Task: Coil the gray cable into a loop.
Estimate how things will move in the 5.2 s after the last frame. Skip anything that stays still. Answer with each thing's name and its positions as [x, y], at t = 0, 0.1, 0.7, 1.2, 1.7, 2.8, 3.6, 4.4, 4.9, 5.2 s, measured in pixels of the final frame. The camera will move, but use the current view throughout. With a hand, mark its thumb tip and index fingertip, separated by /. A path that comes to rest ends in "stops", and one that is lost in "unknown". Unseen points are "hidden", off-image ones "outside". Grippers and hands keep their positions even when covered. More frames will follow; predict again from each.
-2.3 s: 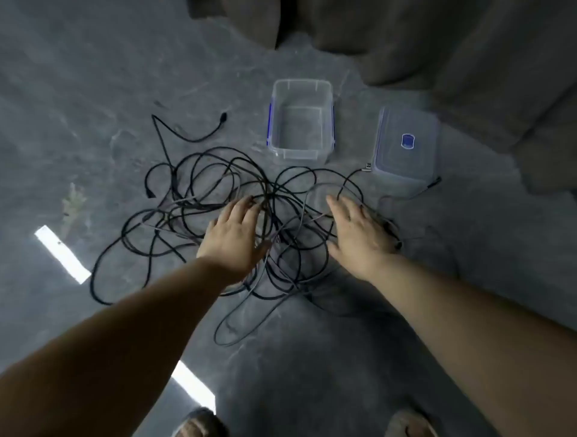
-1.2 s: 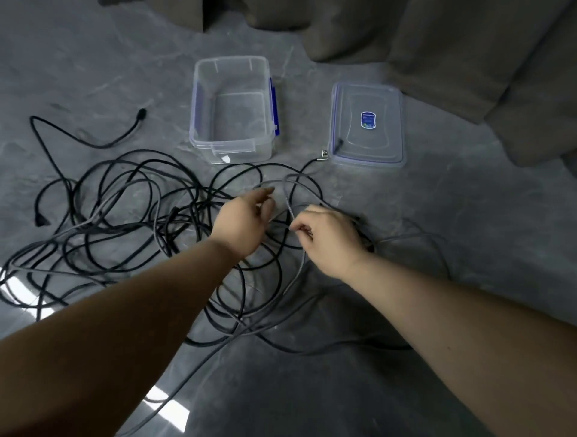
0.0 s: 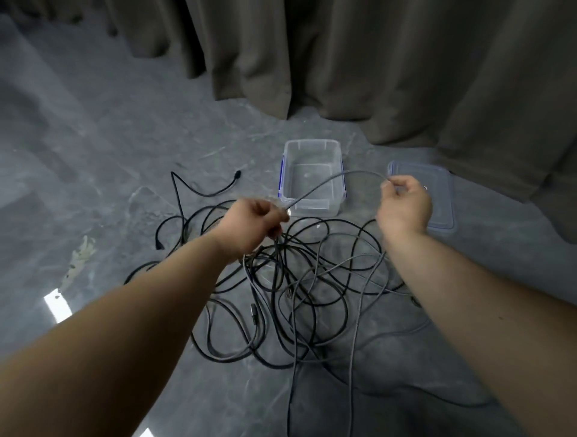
gray braided cable: [347, 172] [346, 174] [311, 149] hidden hidden hidden hidden hidden hidden hidden
left hand: [282, 210]/[285, 224] [276, 208]/[274, 223] [263, 125]/[272, 115] unknown
right hand: [388, 180]/[384, 179] [388, 181]/[384, 181] [338, 193]/[323, 174] unknown

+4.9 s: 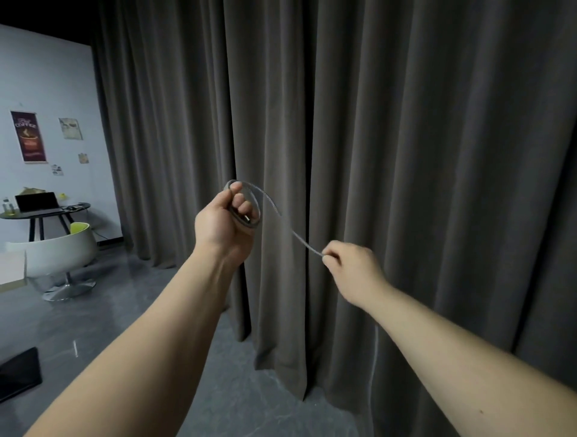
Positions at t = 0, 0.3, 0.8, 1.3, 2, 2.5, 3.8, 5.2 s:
gray braided cable: [258, 209] [260, 237] [293, 226] [303, 227] [298, 227] [247, 205] [292, 208] [279, 190]
left hand: [233, 192]/[237, 188] [257, 200]/[267, 204] [274, 206]/[287, 225] [285, 205]/[293, 226] [273, 200]/[275, 224] [217, 190]/[222, 200] [266, 182]/[268, 210] [250, 173]/[253, 182]
right hand: [328, 253]/[324, 259] [288, 247]/[280, 250] [292, 202]/[300, 202] [310, 203]/[295, 215] [300, 214]/[301, 229] [315, 237]/[316, 240] [308, 183]/[300, 178] [309, 267]/[303, 247]

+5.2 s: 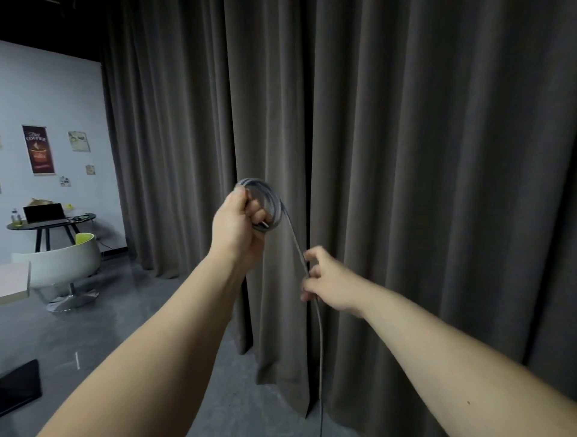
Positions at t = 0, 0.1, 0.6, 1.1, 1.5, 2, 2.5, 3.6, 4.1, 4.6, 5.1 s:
gray braided cable: [272, 205] [255, 201] [279, 218] [299, 239] [303, 247] [300, 254] [298, 245] [248, 222] [223, 213] [214, 218] [230, 235]
left hand: [242, 189]/[244, 198] [225, 185]/[226, 196] [270, 210]/[279, 230] [271, 206]/[274, 236] [287, 223]/[299, 208] [276, 223]/[293, 212] [276, 223]/[294, 204] [224, 196]/[236, 184] [189, 196]/[201, 182] [182, 203]/[194, 190] [210, 211]/[225, 203]
right hand: [303, 283]/[298, 262] [319, 274]/[314, 270] [283, 229]/[273, 230] [303, 208]/[298, 206] [309, 203]/[309, 234] [304, 220]/[297, 219] [308, 217]/[303, 208] [271, 259]/[262, 267] [313, 267]/[311, 264] [345, 177]/[341, 182] [250, 261]/[244, 262]

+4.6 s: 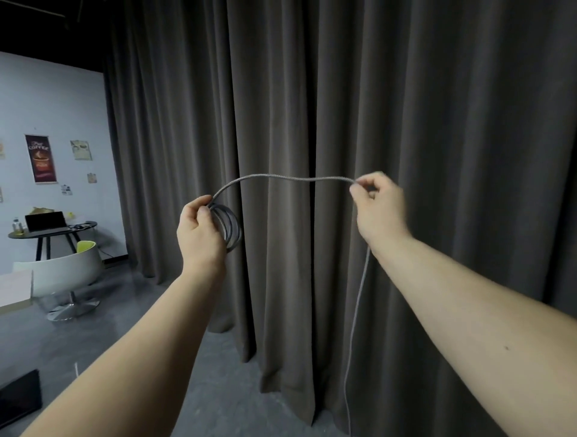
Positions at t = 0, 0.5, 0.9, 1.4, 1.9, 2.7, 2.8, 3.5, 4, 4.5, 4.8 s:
gray braided cable: [233, 223] [250, 239] [243, 230] [217, 237] [201, 237] [266, 254] [274, 254] [292, 247] [278, 246] [272, 246] [271, 244]
left hand: [201, 209]/[213, 196] [228, 216]/[243, 209] [212, 208]/[227, 199] [193, 217]/[210, 209] [171, 215]/[185, 205] [248, 228]/[259, 222] [255, 232]/[267, 227] [258, 215]/[277, 213] [250, 211]/[266, 211] [250, 214]/[276, 212] [256, 216]/[273, 234]
right hand: [358, 183]/[354, 187] [271, 264]/[264, 265] [300, 231]/[294, 231] [299, 196]/[295, 201] [336, 220]/[334, 229] [258, 236]/[251, 235] [273, 224]/[267, 224] [292, 214]/[292, 222] [263, 277]/[268, 208] [248, 286]/[268, 196] [252, 278]/[268, 197]

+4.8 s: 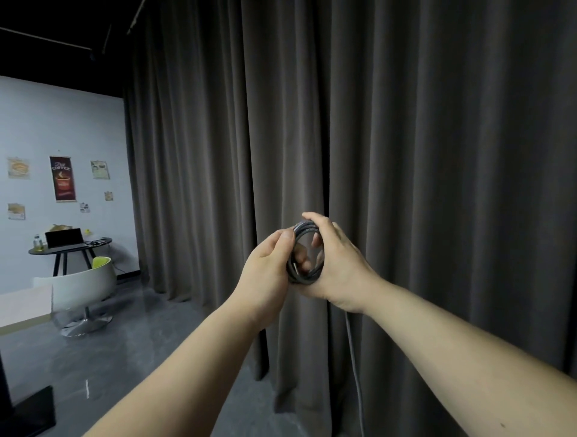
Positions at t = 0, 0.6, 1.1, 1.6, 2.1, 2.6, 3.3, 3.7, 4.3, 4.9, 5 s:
gray braided cable: [307, 253] [314, 256] [324, 258] [274, 228] [291, 244] [306, 247] [360, 267] [353, 257] [322, 252] [290, 241] [299, 247]
left hand: [293, 227]/[309, 244] [295, 231]/[308, 221] [301, 236]/[319, 226] [242, 214]/[252, 200] [272, 226]/[285, 213] [282, 224]/[301, 218] [326, 238]/[349, 240] [324, 229]/[342, 226] [300, 231]/[313, 220] [270, 222]/[275, 211] [278, 227]/[285, 216]
right hand: [288, 286]/[301, 210] [292, 291]/[301, 221] [302, 290]/[306, 224] [345, 275]/[336, 273] [306, 265]/[287, 271] [329, 260]/[314, 262] [367, 242]/[369, 239] [365, 240]/[359, 222] [329, 237]/[319, 230] [324, 272]/[315, 273] [313, 264]/[304, 266]

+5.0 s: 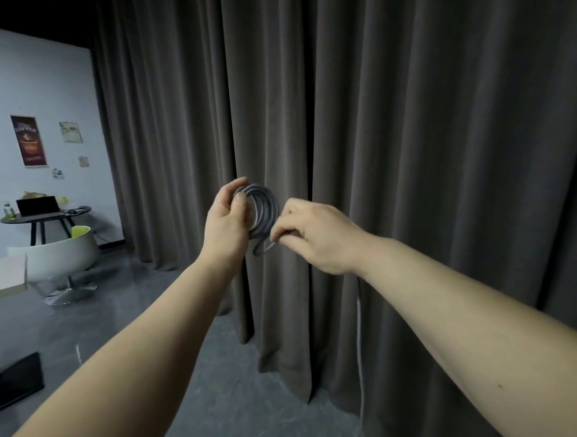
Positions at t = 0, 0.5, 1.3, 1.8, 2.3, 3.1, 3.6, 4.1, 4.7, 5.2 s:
gray braided cable: [261, 214] [299, 229] [303, 232] [301, 218] [300, 211] [248, 193] [268, 211] [304, 225] [299, 211] [310, 209]
left hand: [240, 192]/[248, 179] [266, 198]/[291, 197] [279, 201]/[295, 198] [273, 187]/[284, 183] [270, 182]/[286, 178] [207, 171]/[219, 163] [252, 187]/[261, 180] [276, 188]/[295, 187] [265, 185]/[285, 178] [282, 184]/[297, 173]
right hand: [275, 234]/[266, 236] [285, 201]/[303, 205] [303, 192]/[297, 186] [312, 209]/[309, 176] [271, 252]/[296, 172] [321, 271]/[312, 248] [265, 233]/[259, 232] [290, 198]/[298, 198] [309, 206]/[307, 179] [328, 204]/[323, 178]

